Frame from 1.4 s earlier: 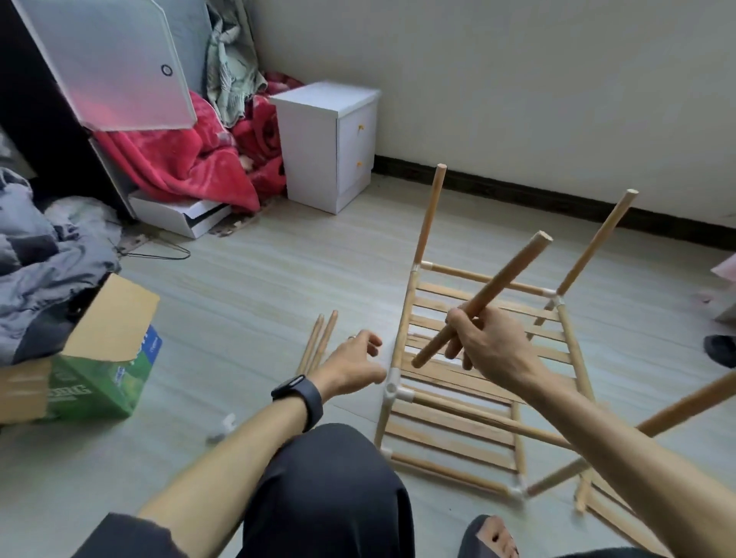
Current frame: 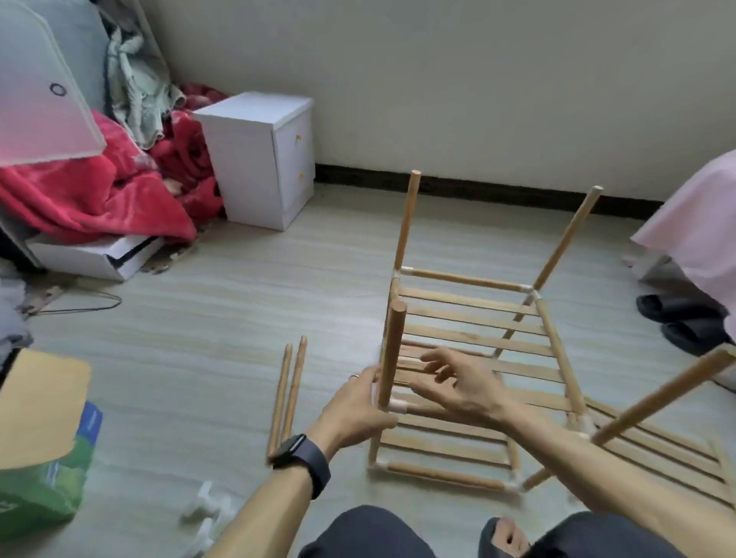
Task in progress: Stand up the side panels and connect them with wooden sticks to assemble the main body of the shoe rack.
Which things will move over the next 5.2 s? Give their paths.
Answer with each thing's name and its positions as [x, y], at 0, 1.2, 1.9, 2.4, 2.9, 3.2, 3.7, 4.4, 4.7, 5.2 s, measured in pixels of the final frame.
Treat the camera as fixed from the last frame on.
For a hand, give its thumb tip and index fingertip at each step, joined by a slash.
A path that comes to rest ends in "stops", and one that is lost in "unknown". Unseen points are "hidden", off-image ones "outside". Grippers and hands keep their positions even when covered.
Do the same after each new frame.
wooden shoe rack frame: [477, 357] [473, 340] stops
wooden stick: [391, 354] [400, 339] stops
white plastic connector: [225, 512] hidden [284, 492] [369, 279] [469, 244] [467, 246] [447, 242] [435, 276] [427, 277] [418, 273]
left hand: [399, 415]/[392, 367] [334, 337]/[332, 350] [279, 502]/[278, 498] [369, 291]/[345, 266] [449, 261]/[432, 221] [427, 253]/[433, 234] [395, 233]/[399, 238] [416, 260]/[424, 237] [418, 264]/[413, 255] [406, 259]/[415, 245]
right hand: [408, 384]/[417, 363] [425, 363]/[429, 336] [402, 366]/[398, 343] [407, 325]/[401, 327] [457, 265]/[448, 255] [458, 256]/[443, 255] [461, 242]/[445, 238] [418, 382]/[431, 338] [426, 396]/[422, 352] [444, 389]/[418, 346]

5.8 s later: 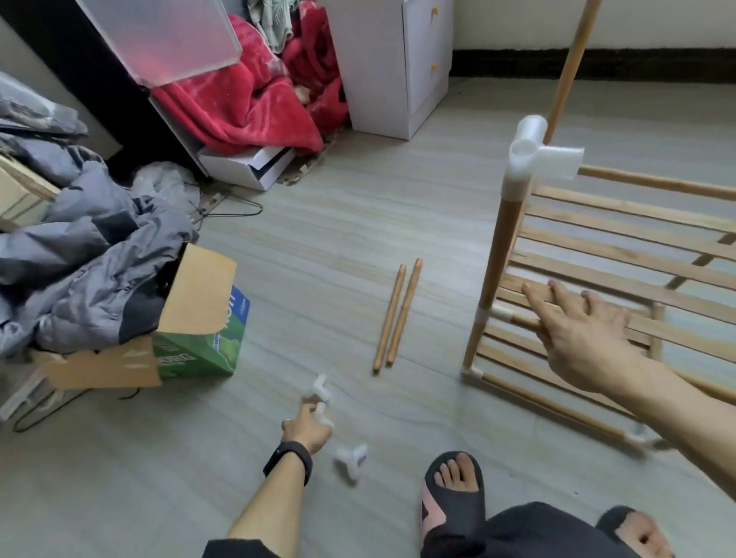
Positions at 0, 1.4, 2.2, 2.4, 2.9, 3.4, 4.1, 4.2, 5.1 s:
wooden shoe rack frame: [621, 276] [621, 276] [621, 276] [621, 276] [621, 276] [621, 276] [621, 276] [621, 276] [587, 257]
white plastic connector: [322, 414] [694, 269] outside outside outside outside outside outside outside
left hand: [326, 426]/[317, 408] [711, 258]/[713, 221] outside outside outside outside outside outside outside
right hand: [546, 327]/[528, 279] [722, 237]/[669, 228] outside unknown

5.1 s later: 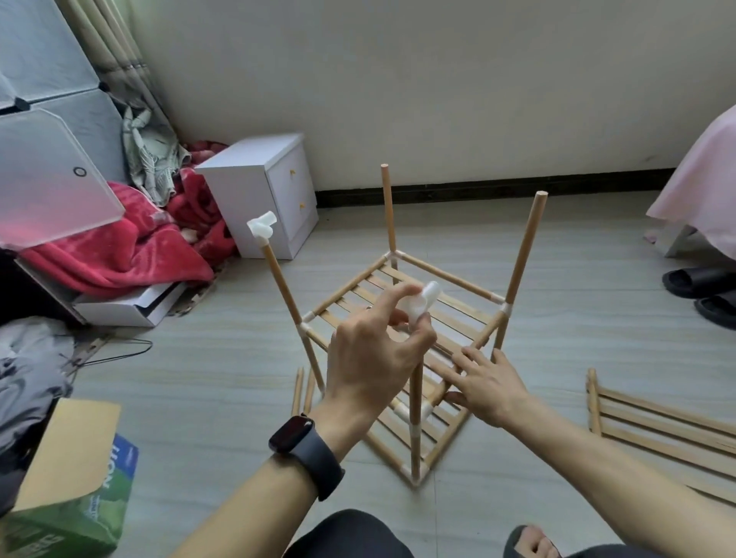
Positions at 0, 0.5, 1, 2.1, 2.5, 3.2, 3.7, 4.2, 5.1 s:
wooden shoe rack frame: [408, 328] [447, 318] [452, 318] [450, 334] stops
white plastic connector: [420, 303] [378, 277] [355, 274] [326, 274] stops
white plastic connector: hidden hidden hidden outside [352, 460] [515, 242] [575, 239] [635, 275] [601, 292]
left hand: [430, 313]/[419, 285] [380, 289]/[389, 267] [382, 267]/[369, 267] outside [359, 466]/[351, 453] [531, 251]/[502, 183] [620, 259]/[584, 246] [628, 340]/[623, 308] [609, 343]/[617, 330]
right hand: [443, 390]/[434, 358] [432, 384]/[435, 359] [417, 382]/[425, 368] [427, 402]/[427, 366] [423, 401]/[421, 373] [535, 227]/[514, 234] [629, 233]/[627, 205] [689, 270]/[679, 250] [642, 297]/[644, 284]

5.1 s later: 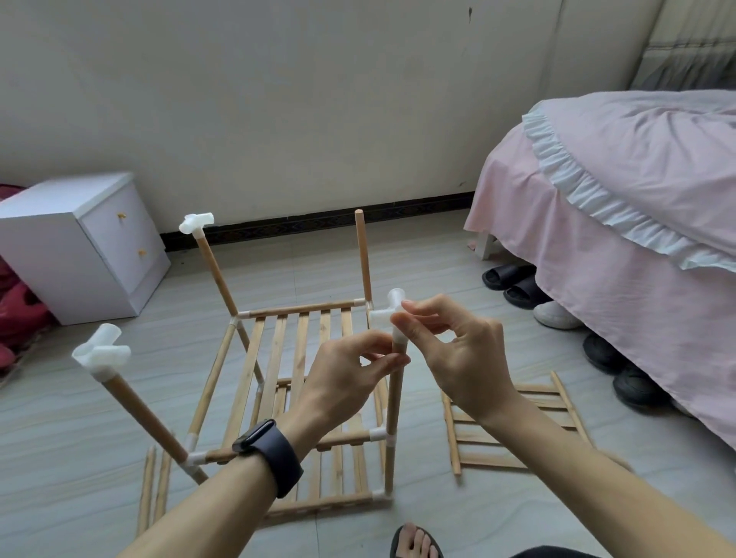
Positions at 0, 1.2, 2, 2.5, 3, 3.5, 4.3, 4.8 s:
wooden shoe rack frame: [299, 374] [276, 375] [289, 358] stops
white plastic connector: [392, 313] [131, 371] [130, 342] [131, 330] [105, 336] stops
white plastic connector: outside outside outside outside outside outside outside [204, 422]
left hand: [401, 357]/[406, 343] [174, 383]/[184, 379] [114, 321]/[161, 340] [119, 318]/[156, 345] [101, 354]/[167, 367] outside outside [210, 406]/[218, 387]
right hand: [401, 317]/[406, 305] [269, 461]/[293, 435] [267, 433]/[298, 422] [268, 433]/[299, 422] [266, 431]/[299, 421] [259, 451]/[274, 434] [260, 452]/[268, 429] [232, 409]/[241, 390]

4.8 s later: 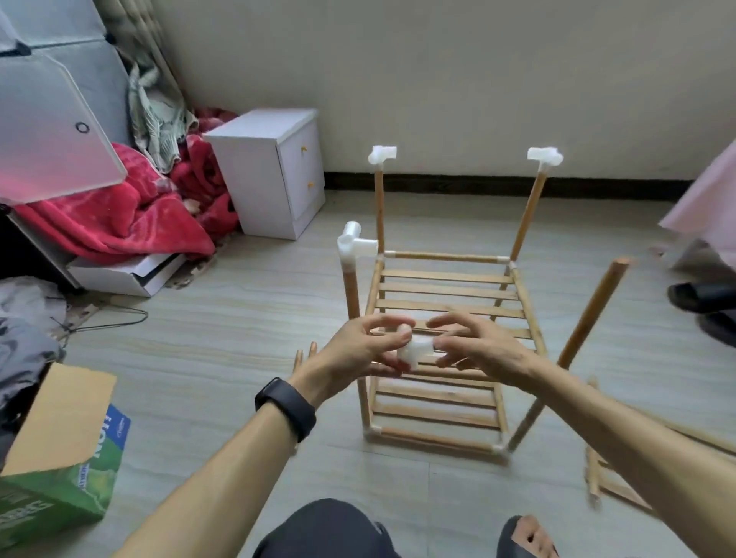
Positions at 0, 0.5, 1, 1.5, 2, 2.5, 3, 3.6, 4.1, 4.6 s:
white plastic connector: [414, 346] [610, 239] [676, 242] [706, 236] [665, 230] [646, 248] [629, 247] [618, 247] [614, 247] [619, 251]
left hand: [411, 334]/[412, 320] [538, 233]/[532, 258] [572, 247]/[578, 268] [625, 264]/[621, 268] [616, 303]/[611, 285] [582, 305]/[584, 279] [348, 222]/[344, 236] [363, 225]/[375, 264] stops
right hand: [427, 344]/[427, 329] [578, 270]/[586, 239] [605, 271]/[622, 231] [661, 247]/[653, 232] [638, 246]/[635, 222] [613, 275]/[625, 234] [609, 230]/[587, 268] [588, 238]/[589, 271] [607, 237]/[583, 272] [616, 236]/[590, 279]

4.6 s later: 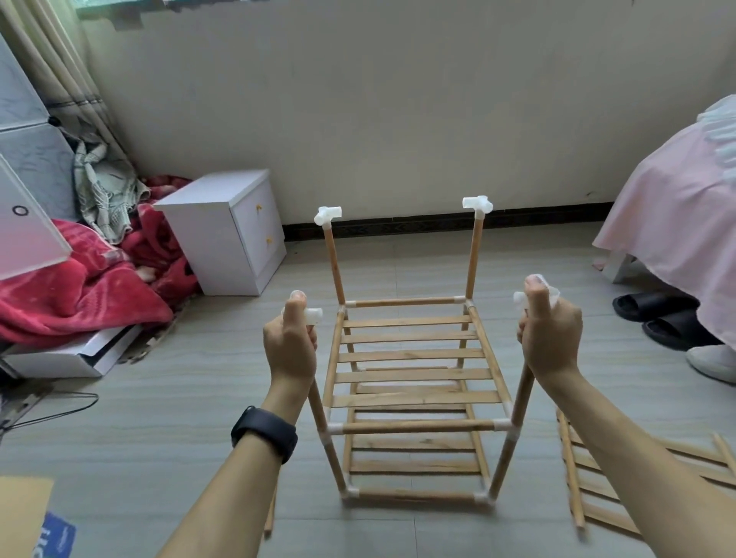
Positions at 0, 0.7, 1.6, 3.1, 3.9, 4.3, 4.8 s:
wooden stick: [271, 510] [271, 510] [271, 510] [276, 405] [190, 297] [415, 248] [462, 325]
wooden stick: [267, 455] [267, 455] [267, 455] [258, 466] [241, 494] stops
left hand: [301, 293]/[319, 334] [311, 381]/[323, 388] [272, 530]/[263, 522] [320, 479]/[316, 477] [254, 354]/[248, 331] [274, 263]/[279, 231] [288, 291]/[305, 303]
right hand: [533, 280]/[520, 319] [510, 379]/[530, 381] [367, 440]/[366, 405] [373, 451]/[361, 403] [354, 382]/[369, 373] [413, 218]/[390, 239] [462, 303]/[440, 316]

